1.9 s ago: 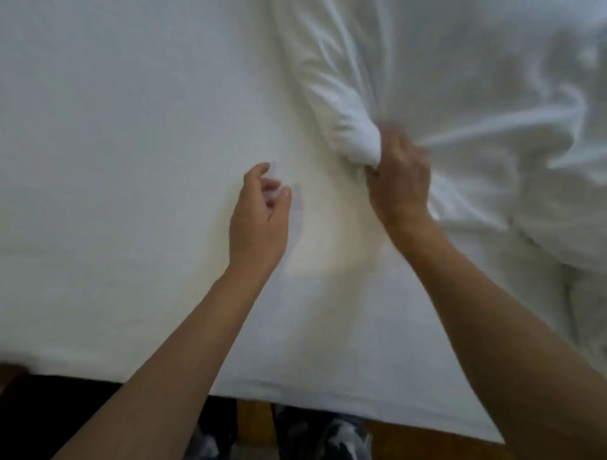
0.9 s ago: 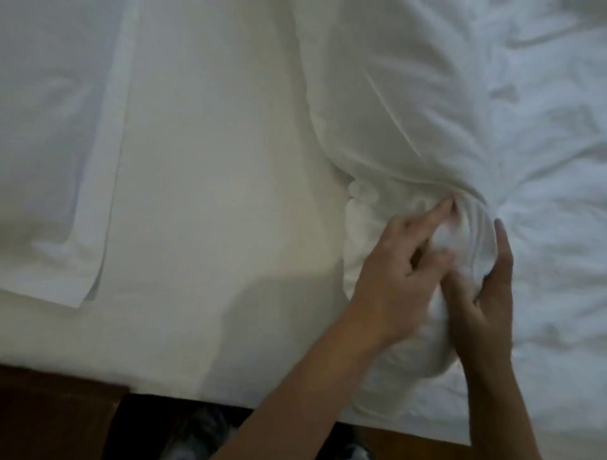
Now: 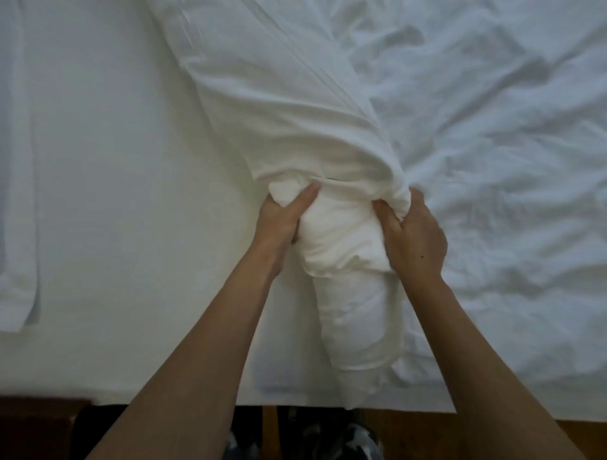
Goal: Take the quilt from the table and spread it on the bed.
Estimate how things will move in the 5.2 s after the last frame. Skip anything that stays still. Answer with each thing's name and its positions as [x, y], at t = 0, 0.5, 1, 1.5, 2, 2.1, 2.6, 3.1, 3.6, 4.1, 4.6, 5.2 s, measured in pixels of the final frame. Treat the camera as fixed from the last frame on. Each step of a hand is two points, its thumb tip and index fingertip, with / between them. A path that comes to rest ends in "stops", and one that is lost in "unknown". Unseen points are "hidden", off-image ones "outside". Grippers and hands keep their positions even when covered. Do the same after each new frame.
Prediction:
white quilt: [446, 161] [369, 157] outside outside [86, 288] [139, 282] [324, 263] [442, 251] [345, 260] [149, 305] [184, 299] [567, 269]
left hand: [319, 183]/[303, 181] [236, 269]/[213, 244] outside outside outside outside unknown
right hand: [380, 196]/[400, 191] [287, 234]/[309, 221] [21, 408]/[40, 334] [65, 422]/[59, 405] outside/[125, 418] [170, 416]/[173, 376] [397, 343]/[410, 316] [457, 353]/[473, 335] [432, 351]/[461, 334] [170, 278]/[192, 241] [117, 344]/[111, 305] [513, 253]/[522, 225]

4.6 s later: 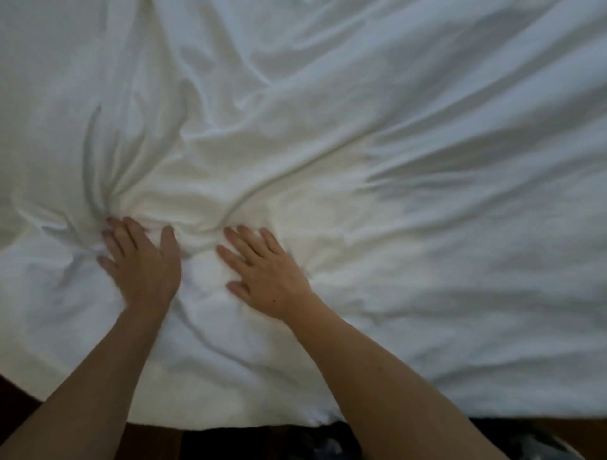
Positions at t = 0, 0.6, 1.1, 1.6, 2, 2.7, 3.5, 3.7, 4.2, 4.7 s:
white quilt: [360, 199] outside outside outside outside outside outside outside outside outside
left hand: [165, 231]/[124, 223] [571, 242]/[539, 213] outside outside outside outside outside outside outside outside
right hand: [234, 279]/[227, 244] outside outside outside outside outside outside outside outside outside

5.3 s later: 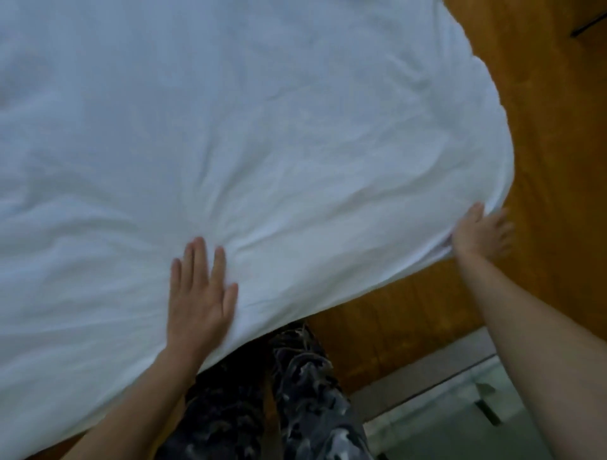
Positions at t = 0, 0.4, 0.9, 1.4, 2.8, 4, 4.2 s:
white quilt: [218, 161] [104, 205] [104, 205] outside [72, 34] stops
left hand: [233, 280]/[215, 247] [200, 363]/[200, 339] outside outside outside outside outside
right hand: [480, 206]/[507, 213] [192, 162]/[204, 114] outside [44, 305]/[40, 268] outside outside outside

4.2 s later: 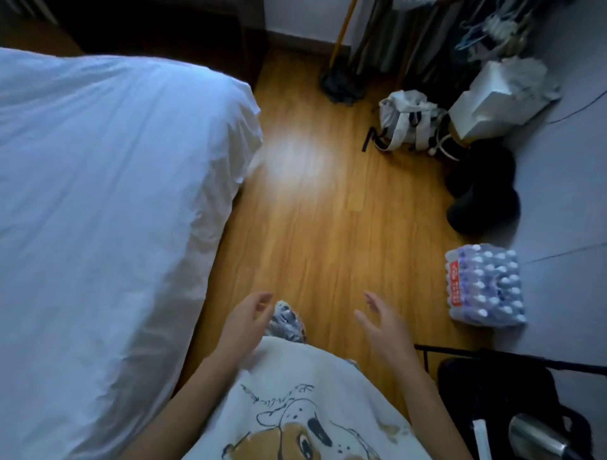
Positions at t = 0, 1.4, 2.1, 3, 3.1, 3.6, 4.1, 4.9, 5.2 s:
white quilt: [100, 209] [100, 209] [100, 209] [100, 209] [100, 209] [100, 209] outside outside outside
left hand: [272, 304]/[272, 293] outside outside outside outside outside outside outside outside
right hand: [355, 307]/[363, 287] outside outside outside outside outside outside outside outside

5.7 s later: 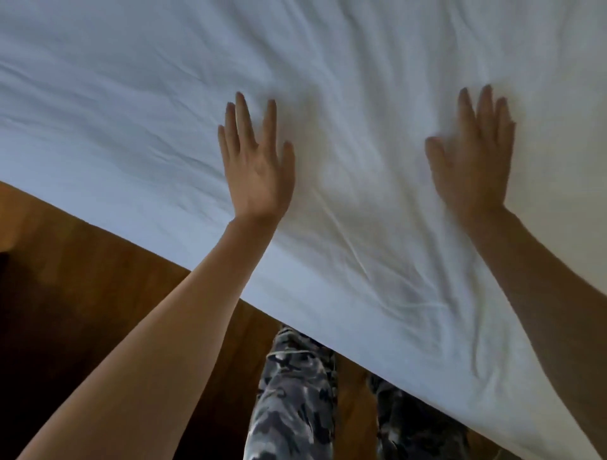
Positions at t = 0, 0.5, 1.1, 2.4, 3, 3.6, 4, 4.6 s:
white quilt: [341, 152] [276, 112] [254, 101] outside outside outside outside [456, 109]
left hand: [281, 143]/[265, 110] [177, 205]/[119, 221] [104, 229]/[116, 249] outside outside outside outside [446, 227]/[444, 200]
right hand: [430, 140]/[461, 100] [243, 328]/[223, 295] [292, 267]/[280, 246] outside outside outside outside [343, 342]/[398, 286]

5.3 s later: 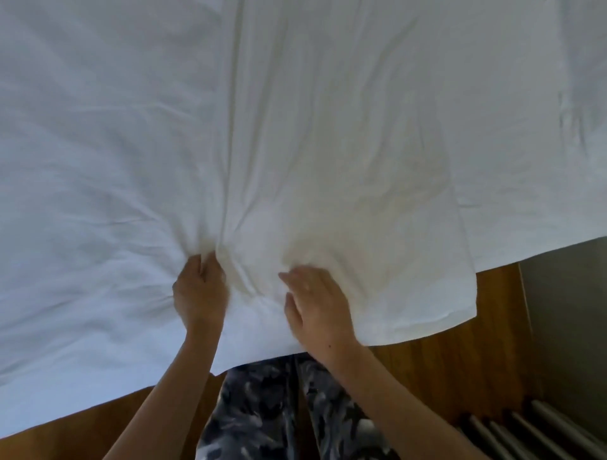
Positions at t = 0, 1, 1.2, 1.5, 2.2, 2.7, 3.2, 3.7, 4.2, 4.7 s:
white quilt: [209, 180] [219, 180] [219, 180] [219, 180] outside outside outside [132, 130] [206, 191] [220, 200]
left hand: [204, 259]/[214, 277] [281, 163]/[268, 135] [230, 215]/[210, 192] [214, 235]/[193, 219] outside outside outside/[113, 20] [203, 202]/[209, 223] [219, 267]/[212, 285] [226, 316]/[229, 331]
right hand: [291, 296]/[282, 278] [353, 135]/[370, 98] [352, 198]/[361, 171] [352, 212]/[361, 189] outside outside outside [230, 121]/[247, 97] [371, 294]/[373, 245] [386, 300]/[392, 280]

